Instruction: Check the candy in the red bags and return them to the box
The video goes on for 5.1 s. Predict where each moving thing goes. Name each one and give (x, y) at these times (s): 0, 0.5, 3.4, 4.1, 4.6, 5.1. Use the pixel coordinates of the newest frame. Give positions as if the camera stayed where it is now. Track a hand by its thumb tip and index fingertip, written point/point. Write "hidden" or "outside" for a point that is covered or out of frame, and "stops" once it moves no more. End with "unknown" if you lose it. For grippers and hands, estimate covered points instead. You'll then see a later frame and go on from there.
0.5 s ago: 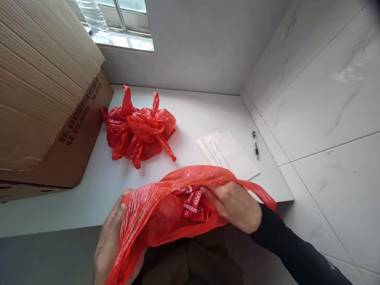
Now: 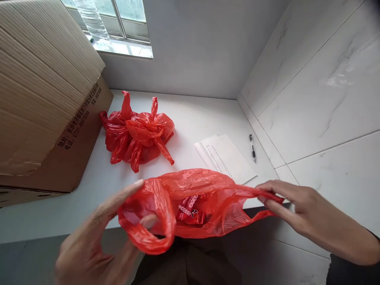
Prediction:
red plastic candy bag: (193, 207) (202, 204) (130, 203) (153, 196) hidden hidden
red plastic candy bag: (145, 130) (145, 130) (145, 130) (145, 130) (142, 143) (149, 136)
right hand: (264, 198)/(253, 190) (251, 160)/(244, 151) (103, 168)/(107, 163) (142, 143)/(143, 143) (154, 139)/(154, 140) (161, 134)/(163, 138)

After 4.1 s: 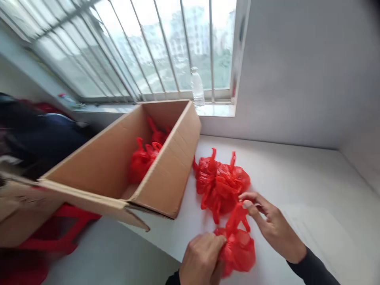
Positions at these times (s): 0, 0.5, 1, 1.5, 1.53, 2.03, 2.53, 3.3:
red plastic candy bag: (237, 248) (92, 160) (145, 178) (145, 178) (145, 178) hidden hidden hidden
red plastic candy bag: (229, 182) (227, 186) (244, 193) (242, 229) (242, 230) (243, 235) (249, 227) (239, 228)
left hand: (219, 254)/(225, 245) (58, 136)/(71, 138) unknown
right hand: (244, 204)/(239, 199) (238, 185)/(235, 184) (257, 196)/(255, 197) (268, 232)/(266, 224) (264, 233)/(263, 220) (258, 241)/(257, 236) (281, 234)/(281, 209) (265, 252)/(284, 271)

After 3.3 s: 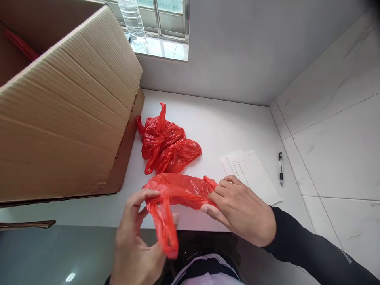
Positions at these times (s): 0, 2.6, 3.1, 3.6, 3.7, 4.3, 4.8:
red plastic candy bag: (181, 192) hidden (187, 212) (194, 210) (197, 210) (210, 246) (199, 232)

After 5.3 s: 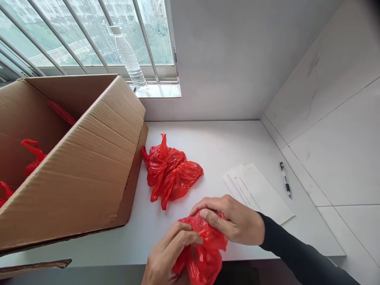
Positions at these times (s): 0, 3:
red plastic candy bag: (162, 165) (167, 183)
right hand: (202, 217)/(189, 217) (187, 174)/(186, 176)

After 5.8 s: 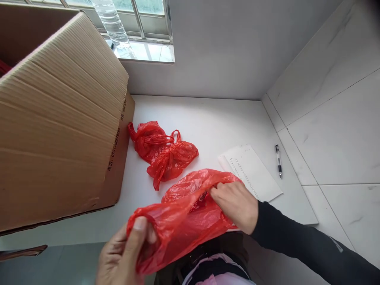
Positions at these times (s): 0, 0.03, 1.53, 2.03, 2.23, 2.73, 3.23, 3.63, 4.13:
red plastic candy bag: (190, 214) (187, 215) (198, 207) (197, 209) (192, 207) (188, 209) (209, 211) (191, 218) (188, 220)
left hand: (146, 219)/(151, 234) (142, 218)/(152, 223) unknown
right hand: (228, 198)/(220, 202) (225, 197)/(215, 199) (225, 189)/(215, 187) (223, 198)/(210, 194) (210, 190)/(204, 191) (256, 205)/(242, 181) (252, 244)/(242, 237) (223, 212)/(207, 205) (200, 204)/(185, 202)

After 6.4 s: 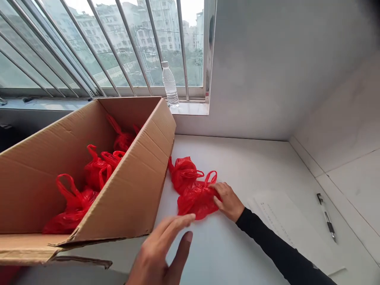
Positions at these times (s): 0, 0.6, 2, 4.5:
red plastic candy bag: (199, 201) (226, 230) (228, 238) (226, 251)
red plastic candy bag: (184, 174) (184, 174) (184, 174) (190, 184)
right hand: (216, 196)/(208, 188) (238, 226)/(232, 217) (288, 262)/(283, 250) (198, 196)/(194, 195)

